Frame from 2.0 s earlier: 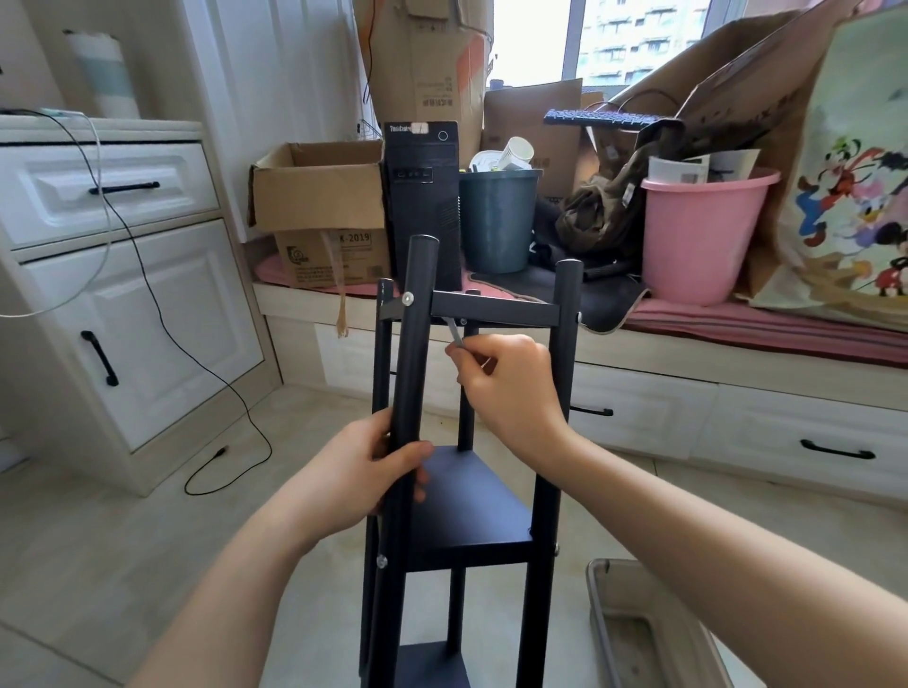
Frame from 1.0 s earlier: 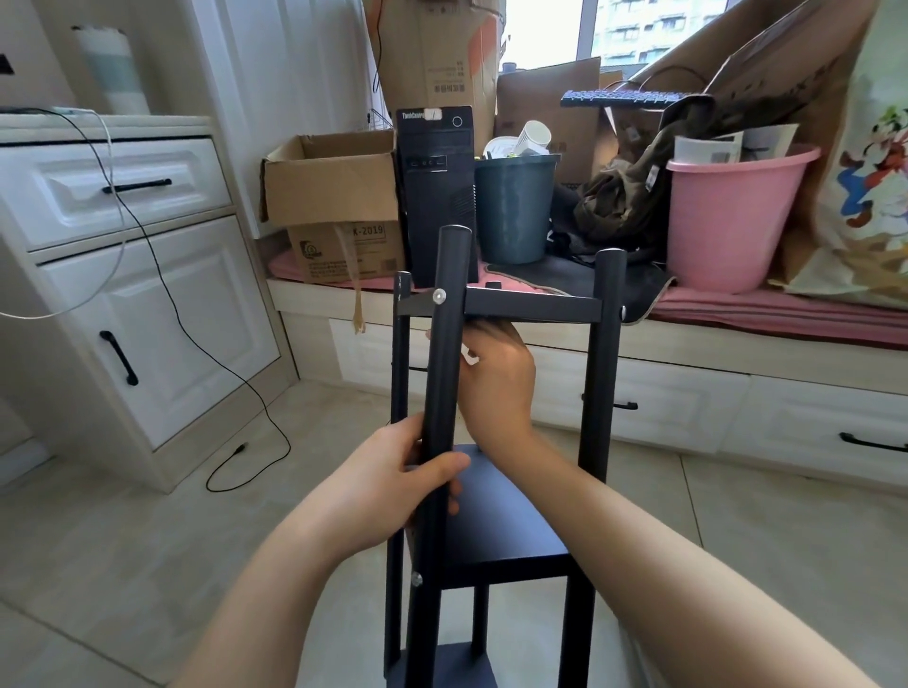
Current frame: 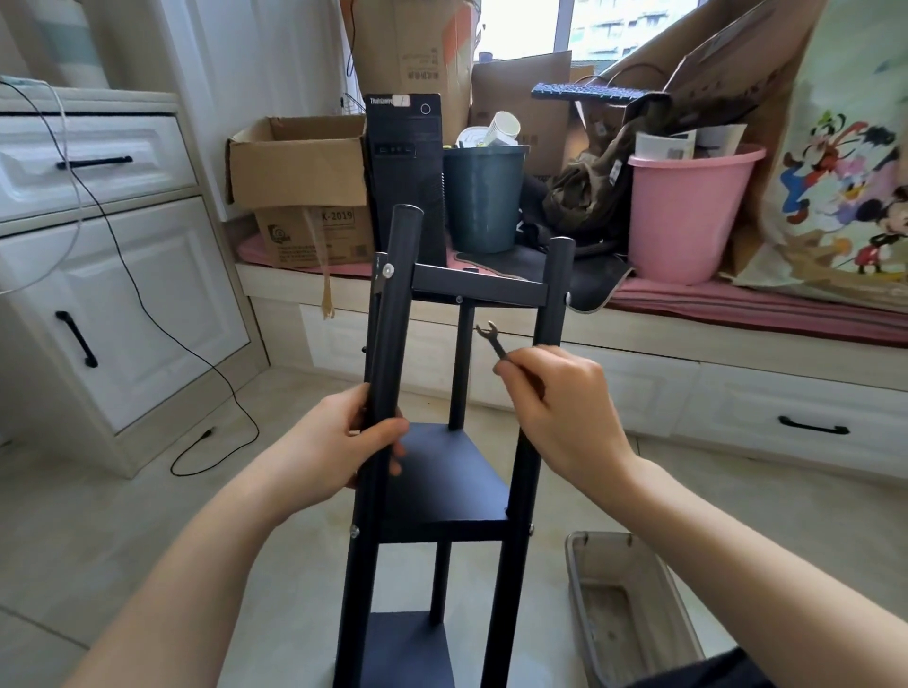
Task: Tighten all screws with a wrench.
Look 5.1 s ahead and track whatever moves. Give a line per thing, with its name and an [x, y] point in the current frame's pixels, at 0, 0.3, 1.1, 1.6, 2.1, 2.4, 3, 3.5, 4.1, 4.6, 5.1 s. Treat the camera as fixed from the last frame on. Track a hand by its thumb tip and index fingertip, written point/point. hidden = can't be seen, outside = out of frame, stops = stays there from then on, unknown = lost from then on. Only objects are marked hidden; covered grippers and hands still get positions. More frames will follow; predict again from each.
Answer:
black three-tier metal rack: [443, 479] [439, 476] [449, 469] [475, 465] [452, 472] [478, 473] [462, 464] [446, 461] [420, 450] [408, 450] [400, 454]
small silver wrench: [495, 343] [524, 340] [531, 331] [539, 324] [518, 301] [485, 306] [474, 316] [465, 346] [402, 316] [393, 305] [385, 306]
left hand: [404, 417]/[400, 420] [400, 445]/[393, 420] [406, 424]/[399, 407] [422, 426]/[410, 411] [376, 416]/[354, 367] [454, 432]/[443, 393] [445, 443]/[440, 439] [422, 440]/[413, 428] [386, 430]/[373, 421] [387, 430]/[373, 417] [380, 431]/[368, 420]
right hand: [506, 364]/[501, 379] [522, 363]/[511, 375] [529, 358]/[513, 365] [534, 350]/[520, 353] [513, 332]/[499, 327] [485, 335]/[467, 327] [477, 344]/[459, 343] [458, 370]/[454, 383] [403, 334]/[397, 343] [392, 316]/[384, 330] [383, 320]/[380, 318]

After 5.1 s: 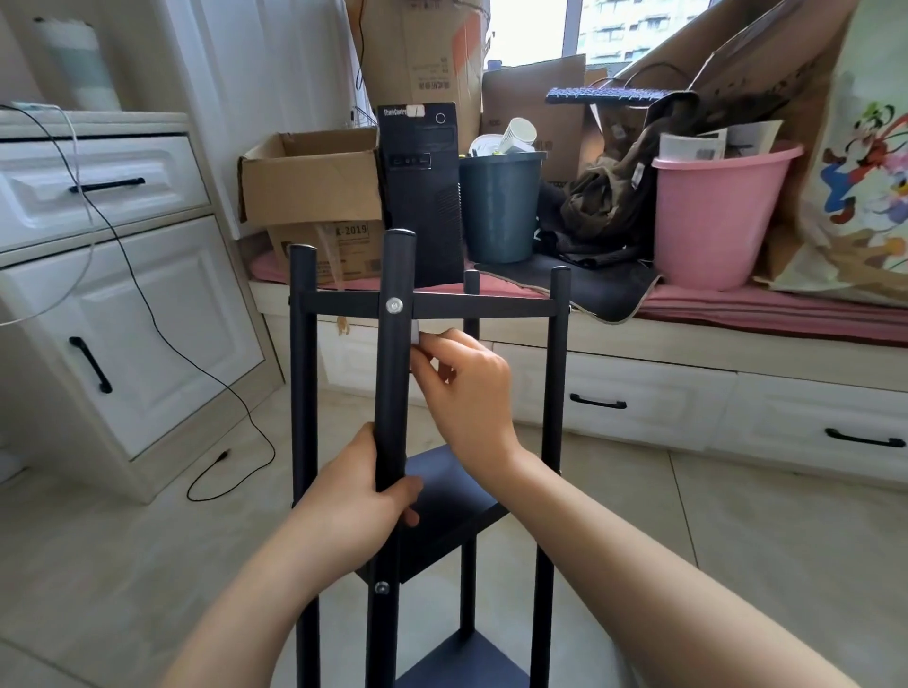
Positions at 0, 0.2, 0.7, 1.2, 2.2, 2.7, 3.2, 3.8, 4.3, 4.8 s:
small silver wrench: [414, 332] [412, 332] [408, 334] [405, 335] [411, 330] [422, 334] [433, 339] [436, 331] [436, 333] hidden
left hand: [413, 473]/[400, 461] [407, 476]/[395, 464] [400, 467]/[387, 453] [397, 467]/[383, 454] [401, 483]/[387, 470] [409, 476]/[402, 461] [410, 469]/[397, 459] [407, 476]/[394, 465] [415, 488]/[401, 473] [418, 482]/[405, 469]
right hand: [412, 348]/[408, 346] [404, 347]/[401, 345] [388, 340]/[380, 340] [403, 354]/[396, 352] [406, 341]/[404, 344] [417, 336]/[411, 324] [428, 354]/[420, 357] [437, 338]/[429, 344] [435, 341]/[433, 346] [428, 340]/[421, 331]

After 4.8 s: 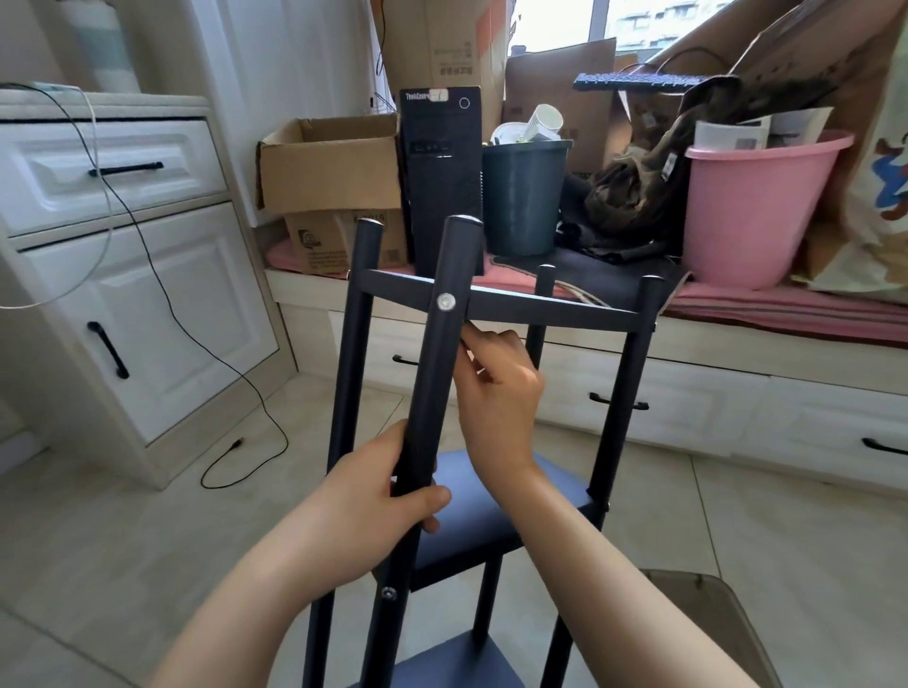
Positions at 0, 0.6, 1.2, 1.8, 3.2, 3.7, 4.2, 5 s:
black three-tier metal rack: [468, 511] [469, 498] [495, 508] [511, 509] [524, 486] [549, 476] [550, 481] [540, 476]
small silver wrench: hidden hidden [509, 345] [513, 318] [586, 323] [617, 339] [619, 339] [550, 538]
left hand: [440, 487]/[428, 473] [446, 470]/[439, 455] [498, 472]/[485, 448] [538, 486]/[514, 444] [461, 571]/[456, 555] [483, 542]/[479, 529] [491, 551]/[484, 542] [496, 545]/[478, 514]
right hand: [453, 336]/[446, 325] [447, 359]/[436, 377] [512, 376]/[494, 384] [513, 345]/[499, 348] [581, 344]/[572, 350] [613, 353]/[603, 360] [611, 358]/[606, 360] [561, 559]/[555, 582]

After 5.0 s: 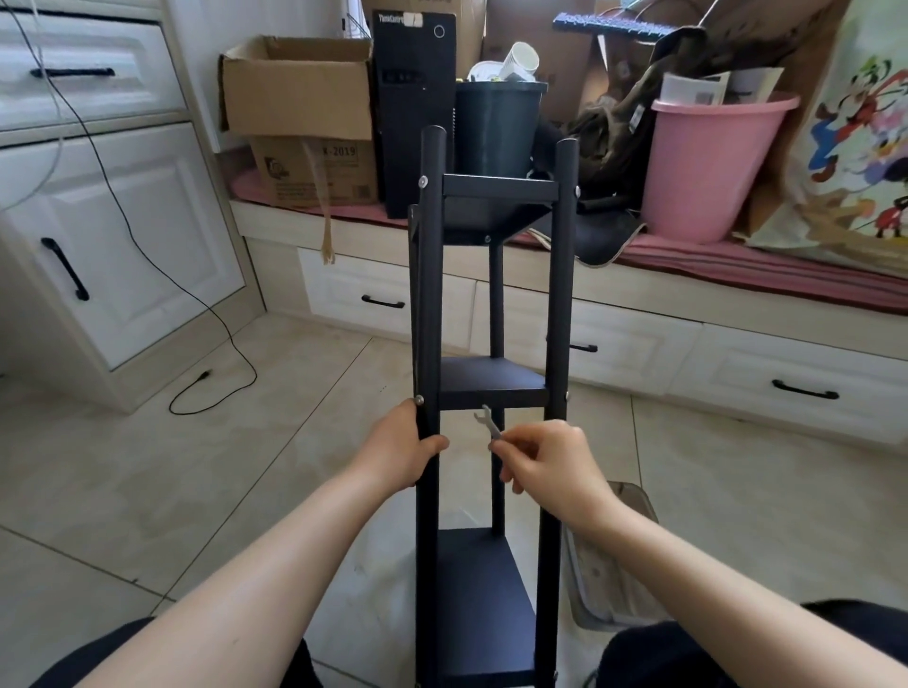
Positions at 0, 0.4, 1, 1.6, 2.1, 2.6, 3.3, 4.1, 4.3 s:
small silver wrench: [490, 424] [473, 436] [461, 413] [458, 408] [455, 407] [450, 404] [449, 409] [457, 406] [457, 408]
right hand: [497, 441]/[491, 456] [480, 447]/[465, 450] [462, 424]/[449, 434] [458, 414]/[448, 412] [456, 416]/[454, 409] [452, 410]/[449, 406] [448, 423]/[443, 423] [458, 413]/[450, 416] [459, 414]/[454, 411]

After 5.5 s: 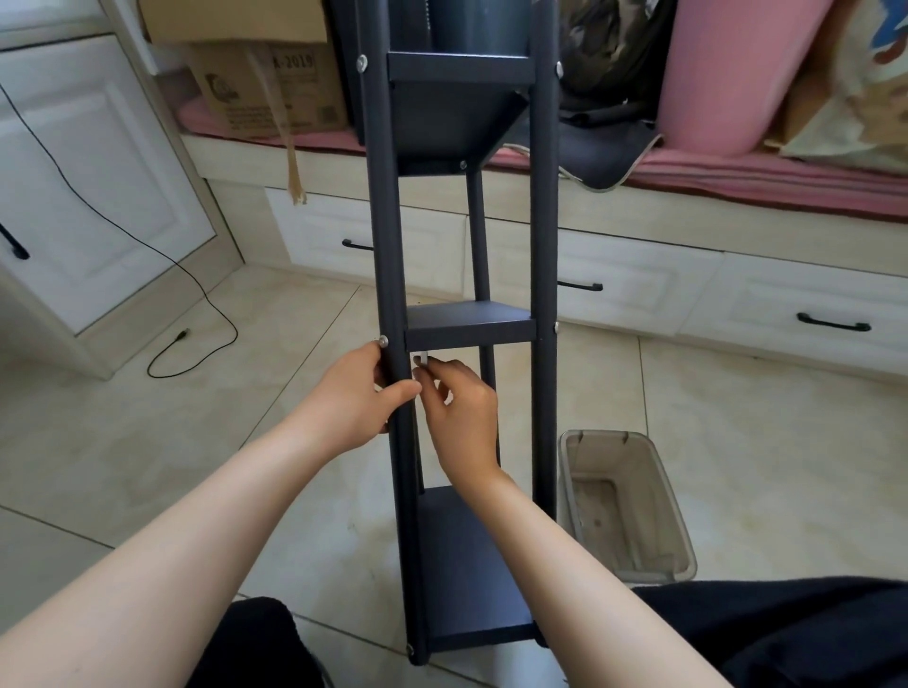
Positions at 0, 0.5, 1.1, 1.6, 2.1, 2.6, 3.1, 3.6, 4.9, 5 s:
black three-tier metal rack: [467, 322] [468, 325] [469, 326] [470, 325] [470, 325] [469, 327] [466, 330] [469, 330] [438, 344] [439, 344]
small silver wrench: [421, 360] [434, 366] [433, 365] [430, 359] [430, 364] [431, 368] [478, 367] [517, 242] [412, 235] [410, 233]
left hand: [417, 379]/[406, 361] [419, 381]/[405, 358] [419, 383]/[403, 356] [420, 383]/[407, 358] [417, 386]/[407, 367] [418, 383]/[406, 363] [419, 393]/[406, 370] [416, 398]/[406, 375] [404, 379]/[422, 326] [428, 399]/[440, 341]
right hand: [423, 374]/[418, 369] [435, 381]/[426, 384] [440, 365]/[434, 379] [432, 371]/[430, 366] [418, 364]/[416, 370] [434, 374]/[431, 386] [503, 360]/[502, 377] [512, 265]/[505, 276] [419, 259]/[405, 261] [420, 257]/[405, 262]

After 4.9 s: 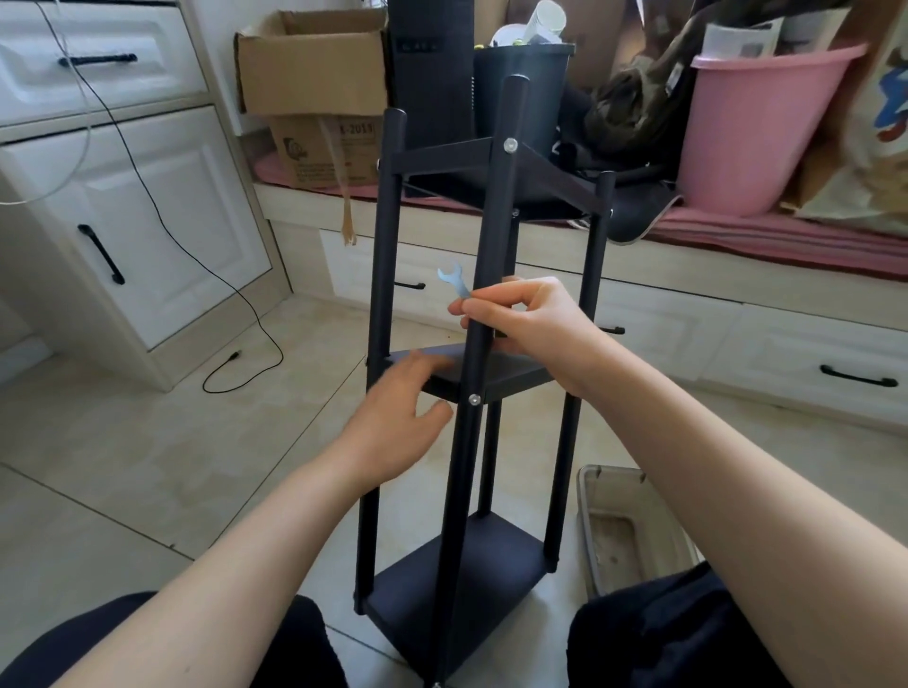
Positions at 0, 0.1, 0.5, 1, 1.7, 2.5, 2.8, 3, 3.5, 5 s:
black three-tier metal rack: [472, 372] [473, 372] [473, 371] [471, 369] [497, 371] [496, 370] [491, 370] [485, 369] [476, 366] [467, 364]
small silver wrench: [458, 284] [457, 282] [468, 292] [523, 424] [480, 430] [470, 423] [464, 416] [458, 416] [446, 409] [421, 411]
left hand: [442, 400]/[459, 357] [462, 418]/[473, 370] [492, 433]/[478, 366] [478, 435]/[469, 371] [479, 397]/[483, 395] [465, 386]/[477, 383] [453, 384]/[466, 375] [453, 380]/[462, 375] [453, 376]/[455, 371] [418, 372]/[424, 363]
right hand: [463, 303]/[451, 303] [463, 301]/[451, 304] [472, 318]/[460, 322] [521, 441]/[523, 450] [485, 444]/[469, 452] [476, 434]/[459, 435] [469, 428]/[454, 425] [461, 428]/[448, 422] [447, 422]/[443, 413] [425, 427]/[419, 419]

